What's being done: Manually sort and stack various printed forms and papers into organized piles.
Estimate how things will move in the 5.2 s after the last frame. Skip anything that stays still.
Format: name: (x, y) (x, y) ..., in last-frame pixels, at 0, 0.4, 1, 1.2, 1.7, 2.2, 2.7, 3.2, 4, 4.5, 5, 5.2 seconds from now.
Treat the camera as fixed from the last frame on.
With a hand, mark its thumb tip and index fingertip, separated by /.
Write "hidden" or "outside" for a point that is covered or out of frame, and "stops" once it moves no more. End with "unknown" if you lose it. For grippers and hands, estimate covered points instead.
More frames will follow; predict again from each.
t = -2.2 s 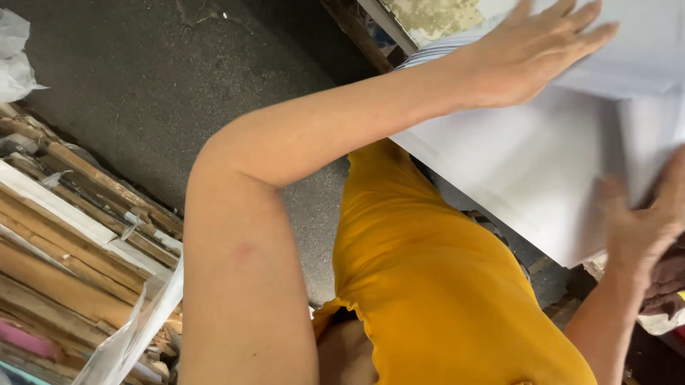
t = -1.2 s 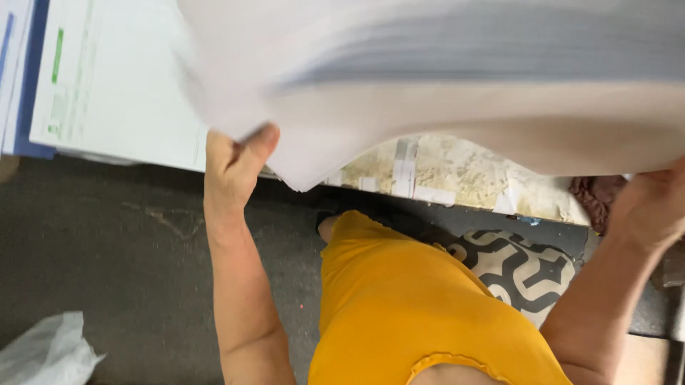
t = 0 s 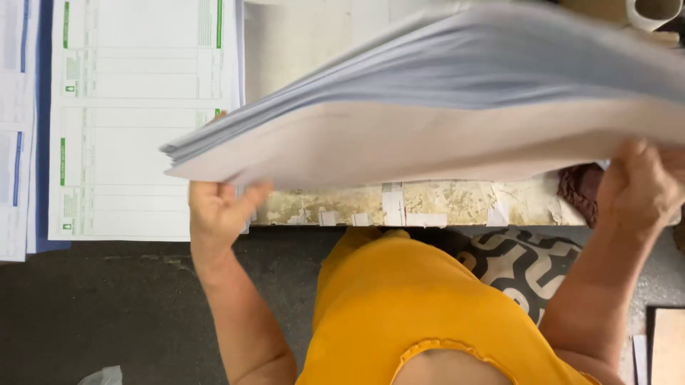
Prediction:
sheaf of white forms with green print: (439, 112) (429, 158) (424, 142) (376, 146) (419, 132) (411, 102) (430, 136) (423, 137) (365, 162) (397, 179) (378, 181) (386, 170)
left hand: (256, 169)/(245, 147) (272, 188)/(248, 155) (327, 166)/(346, 133) (312, 133)/(295, 96) (313, 156)/(287, 122) (261, 151)/(261, 148) (234, 167)/(225, 155) (260, 176)/(219, 126) (310, 128)/(294, 99) (319, 189)/(303, 134) (296, 168)/(291, 183) (281, 157)/(280, 168)
right hand: (615, 136)/(641, 124) (553, 178)/(573, 154) (495, 124)/(500, 109) (471, 175)/(443, 164) (516, 111)/(533, 87) (627, 93)/(619, 106) (669, 154)/(671, 135) (555, 155)/(561, 143) (479, 195)/(456, 173) (482, 184)/(490, 140) (457, 176)/(469, 160) (493, 166)/(492, 165)

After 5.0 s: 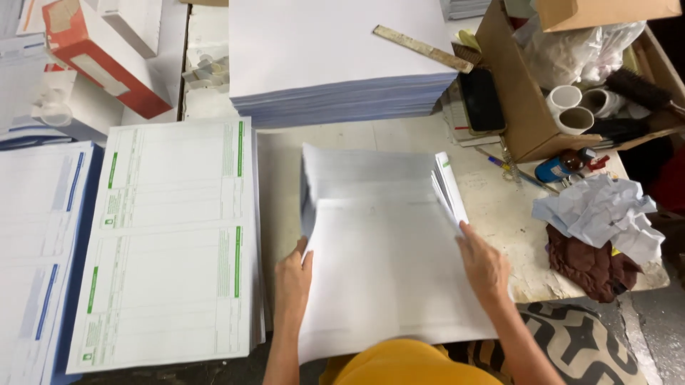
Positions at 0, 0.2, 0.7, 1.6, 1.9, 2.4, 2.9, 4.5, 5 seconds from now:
sheaf of white forms with green print: (387, 257) (392, 247) (400, 223) (411, 205) (391, 214) (357, 215) (358, 248) (419, 161) (465, 158)
left hand: (310, 256)/(307, 269) (296, 249)/(296, 259) (254, 253)/(251, 238) (303, 124)/(293, 111) (318, 204)/(295, 179) (319, 264)/(310, 249) (309, 241)/(315, 238) unknown
right hand: (460, 242)/(468, 226) (490, 230)/(489, 228) (550, 234)/(552, 226) (507, 239)/(524, 222) (458, 277)/(466, 266) (455, 277)/(439, 265) (437, 274)/(434, 237) (515, 189)/(533, 158) (508, 180)/(545, 129)

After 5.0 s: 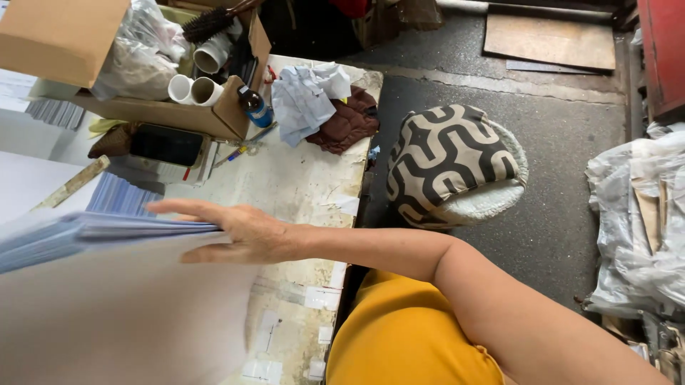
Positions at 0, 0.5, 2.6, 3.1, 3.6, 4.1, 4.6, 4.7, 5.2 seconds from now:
sheaf of white forms with green print: (118, 305) (212, 279) (162, 220) (250, 277) (233, 256) (207, 285) (94, 237) (98, 250) outside
right hand: (185, 262)/(153, 211) (210, 214)/(201, 191) (186, 191)/(165, 172) (231, 217)/(218, 202) (240, 220)/(210, 205) (217, 218)/(205, 205) (207, 187)/(198, 167) (201, 188)/(194, 177) (101, 216)/(103, 209)

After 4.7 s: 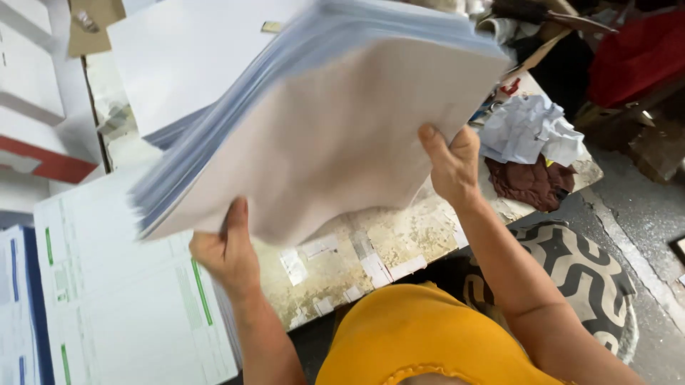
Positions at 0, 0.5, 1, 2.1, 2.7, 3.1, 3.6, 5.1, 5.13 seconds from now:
sheaf of white forms with green print: (326, 134) (239, 126) (341, 202) (364, 200) (347, 169) (332, 166) (312, 153) (318, 240) (321, 243)
left hand: (244, 208)/(247, 218) (180, 214)/(177, 209) (368, 254)/(377, 235) (275, 211)/(278, 218) (220, 243)/(199, 232) (208, 232)/(183, 221) (196, 228)/(174, 212) (252, 237)/(234, 222) (256, 240)/(237, 222)
right hand: (423, 134)/(422, 121) (335, 106)/(336, 101) (440, 140)/(422, 142) (431, 157)/(429, 152) (446, 129)/(457, 101) (441, 124)/(445, 111) (417, 119)/(419, 101) (395, 210)/(361, 221) (394, 210)/(358, 220)

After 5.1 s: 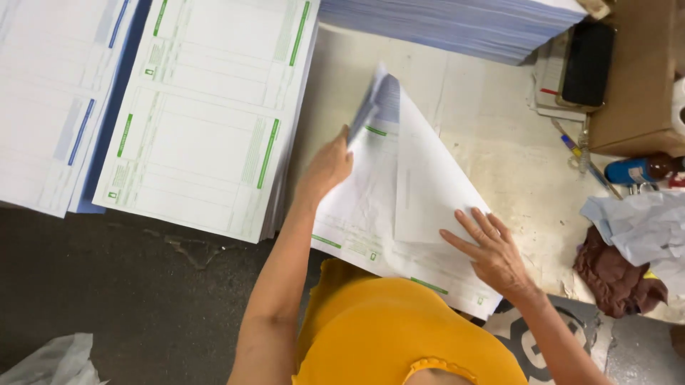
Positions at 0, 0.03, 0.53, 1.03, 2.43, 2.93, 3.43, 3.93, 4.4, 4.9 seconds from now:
sheaf of white forms with green print: (401, 209) (401, 212) (419, 191) (468, 139) (456, 160) (442, 170) (454, 175) (458, 191) (451, 206) (440, 207)
left hand: (352, 159)/(346, 132) (353, 164)/(349, 134) (342, 174)/(329, 154) (312, 149)/(318, 162) (358, 211)/(348, 203) (366, 223)/(373, 225) (345, 223)/(356, 214) (404, 249)/(383, 204) (401, 163)/(396, 133) (400, 165)/(409, 142)
right hand: (485, 241)/(450, 225) (483, 240)/(449, 222) (499, 203)/(520, 185) (619, 213)/(607, 230) (515, 70)/(516, 61) (525, 221)/(508, 213) (477, 247)/(507, 218) (513, 209)/(528, 194) (503, 211)/(527, 188) (496, 189)/(501, 177)

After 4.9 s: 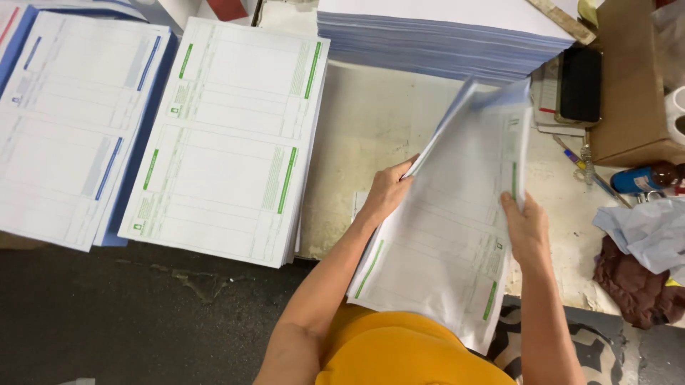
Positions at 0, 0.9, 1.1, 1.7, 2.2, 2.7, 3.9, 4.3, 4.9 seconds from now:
sheaf of white forms with green print: (449, 219) (540, 117) (517, 115) (495, 135) (453, 214) (450, 214) (474, 169) (454, 145) (474, 142)
left hand: (409, 180)/(416, 157) (420, 128)/(411, 70) (401, 120)/(398, 84) (482, 52)/(498, 18) (481, 165)/(500, 163) (446, 167)/(440, 155) (376, 123)/(371, 111) (337, 128)/(323, 88) (355, 134)/(354, 118)
right hand: (504, 200)/(507, 188) (647, 188)/(643, 178) (611, 175)/(617, 153) (576, 190)/(591, 176) (520, 285)/(504, 279) (554, 216)/(556, 207) (588, 164)/(591, 144) unknown

